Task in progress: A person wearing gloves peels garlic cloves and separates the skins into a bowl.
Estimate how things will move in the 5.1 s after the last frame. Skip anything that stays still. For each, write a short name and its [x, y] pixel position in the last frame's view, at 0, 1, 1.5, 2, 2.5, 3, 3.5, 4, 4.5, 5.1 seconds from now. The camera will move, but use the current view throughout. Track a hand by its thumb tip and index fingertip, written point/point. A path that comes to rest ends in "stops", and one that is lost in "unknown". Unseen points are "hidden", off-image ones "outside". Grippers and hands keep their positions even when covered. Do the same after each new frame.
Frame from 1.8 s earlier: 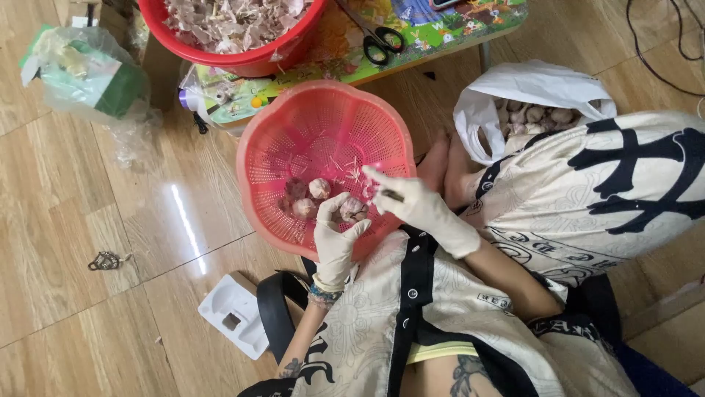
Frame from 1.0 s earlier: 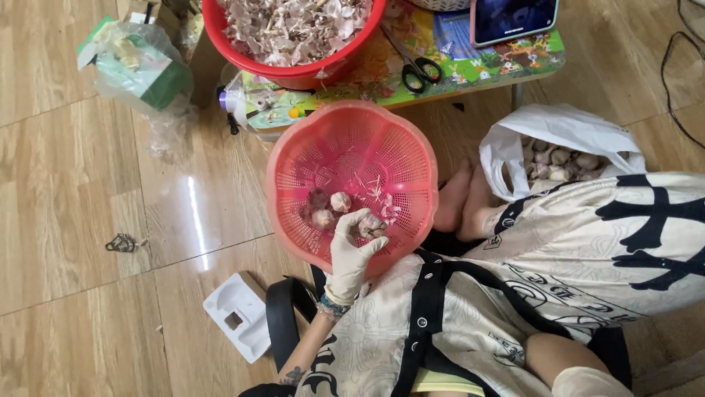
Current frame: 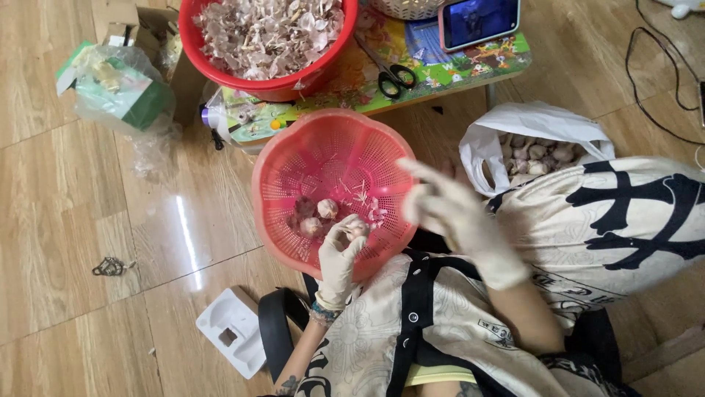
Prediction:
small metal peeling knife: hidden [380, 212] [377, 223] [377, 233] [372, 233] [371, 231] [384, 217] [373, 229] [380, 218] [374, 229]
left hand: [369, 236]/[355, 219] [374, 243]/[354, 215] [371, 242]/[346, 212] [373, 239]/[348, 209] [370, 239]/[345, 211] [367, 238]/[341, 213] [358, 234]/[329, 212] [363, 238]/[335, 212] stops
right hand: [425, 208]/[411, 162] [376, 214]/[364, 200] [370, 229]/[356, 205] [375, 239]/[361, 220] [370, 237]/[355, 226] [369, 233]/[355, 222] [379, 219]/[364, 205] [369, 235]/[355, 228] [378, 219]/[362, 206] [370, 235]/[350, 216]

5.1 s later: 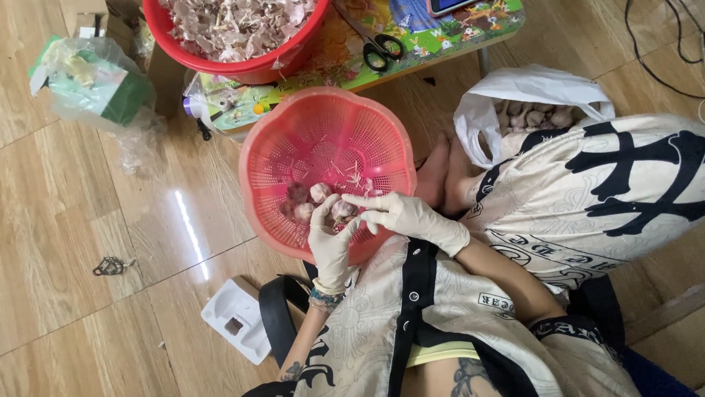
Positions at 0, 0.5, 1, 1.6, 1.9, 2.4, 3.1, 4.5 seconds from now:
small metal peeling knife: [369, 208] [376, 195] [373, 212] [372, 212] [373, 209] [374, 199] [384, 190] [383, 187]
right hand: [365, 215]/[344, 197] [373, 195]/[354, 183] [368, 218]/[345, 191] [367, 219]/[347, 203] [368, 216]/[352, 205] [373, 204]/[356, 194] [374, 193]/[364, 162] [376, 191]/[369, 158]

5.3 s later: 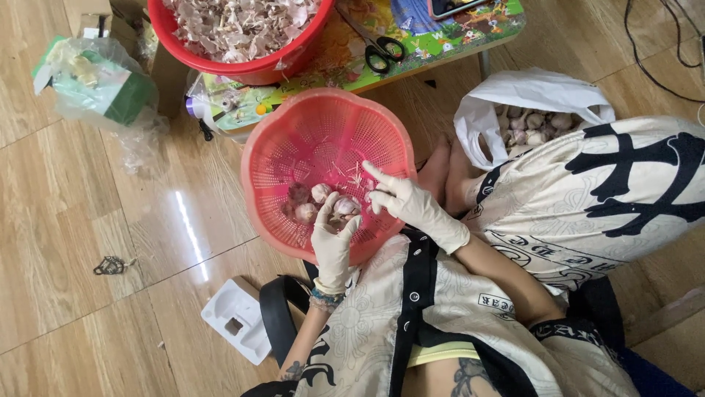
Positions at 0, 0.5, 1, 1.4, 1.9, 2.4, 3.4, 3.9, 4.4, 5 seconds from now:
small metal peeling knife: [382, 190] [374, 207] [374, 203] [382, 194] [382, 192] [387, 184] [384, 184] stops
left hand: [361, 217]/[334, 194] [370, 221]/[340, 194] [370, 223]/[343, 195] [364, 219]/[338, 194] [367, 220]/[342, 193] [345, 216]/[333, 193] [361, 220]/[346, 195] [363, 218]/[342, 188] [357, 216]/[345, 194] [354, 215]/[344, 193]
right hand: [374, 194]/[363, 162] [367, 216]/[348, 194] [370, 208]/[354, 196] [367, 204]/[356, 181] [367, 203]/[369, 198] [372, 193]/[373, 183] [377, 185]/[366, 179] [373, 192]/[366, 181] stops

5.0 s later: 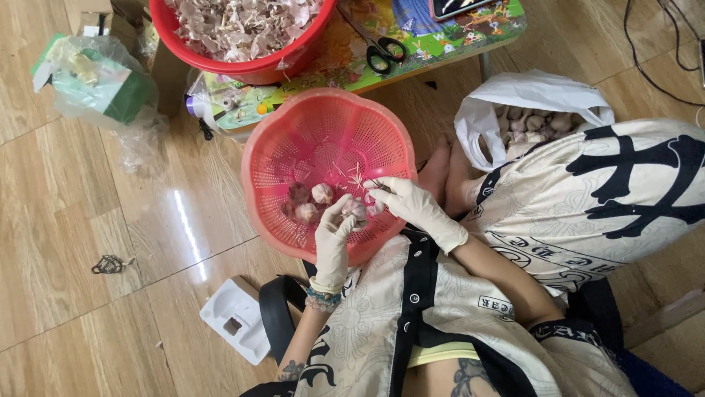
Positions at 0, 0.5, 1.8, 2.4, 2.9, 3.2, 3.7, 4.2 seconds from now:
garlic bulb: [355, 211] [360, 212] [339, 217] stops
small metal peeling knife: [381, 185] [382, 187] [360, 215] [361, 214] [372, 196] [374, 195] [368, 212] [363, 216]
left hand: [354, 216]/[344, 194] [364, 221]/[350, 197] [365, 219]/[332, 207] [360, 219]/[330, 208] [354, 219]/[330, 206] stops
right hand: [371, 192]/[366, 183] [371, 193]/[368, 185] [363, 221]/[350, 211] [364, 217]/[350, 207] [372, 202]/[357, 187] [374, 197]/[359, 181] [370, 219]/[351, 189] [362, 219]/[347, 207]

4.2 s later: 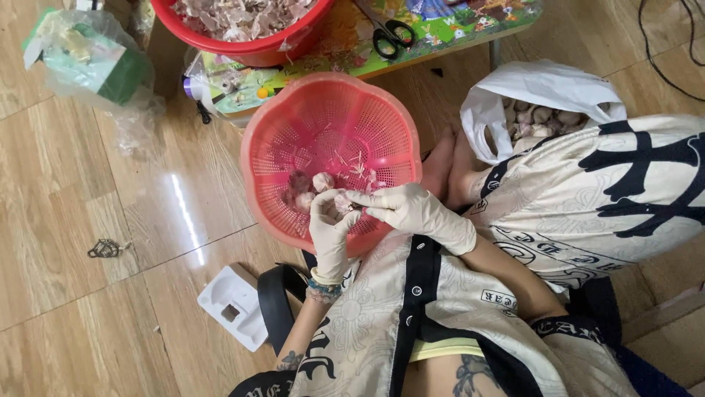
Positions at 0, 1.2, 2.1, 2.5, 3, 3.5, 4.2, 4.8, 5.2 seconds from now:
small metal peeling knife: [366, 206] [382, 192] [364, 202] [375, 189] [373, 205] [374, 201] [367, 195] [376, 189] [375, 192]
left hand: [363, 210]/[333, 191] [353, 208]/[330, 188] [354, 210]/[334, 187] [351, 209]/[334, 187] [354, 209]/[333, 183] [357, 209]/[336, 182] [350, 208]/[331, 180] [343, 207]/[335, 179] [341, 204]/[328, 178]
right hand: [364, 210]/[350, 197] [377, 197]/[360, 167] [368, 205]/[355, 191] [375, 193]/[358, 174] [373, 211]/[355, 182] [376, 210]/[359, 190] [374, 202]/[360, 188] [377, 195]/[365, 179] [375, 203]/[358, 169]

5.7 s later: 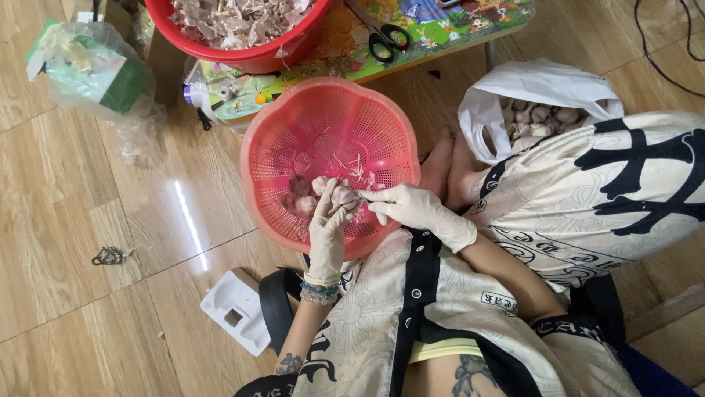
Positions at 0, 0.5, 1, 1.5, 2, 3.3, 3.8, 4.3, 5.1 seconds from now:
left hand: [343, 208]/[328, 181] [337, 206]/[331, 181] [331, 208]/[335, 184] [324, 206]/[334, 185] [342, 215]/[335, 186] [349, 214]/[336, 184] [354, 214]/[339, 186] stops
right hand: [374, 208]/[360, 198] [371, 202]/[360, 192] [369, 204]/[357, 192] [372, 198]/[359, 185] [364, 215]/[344, 188] [367, 216]/[351, 192] [367, 209]/[350, 195] [367, 216]/[350, 199] [365, 211]/[351, 202]

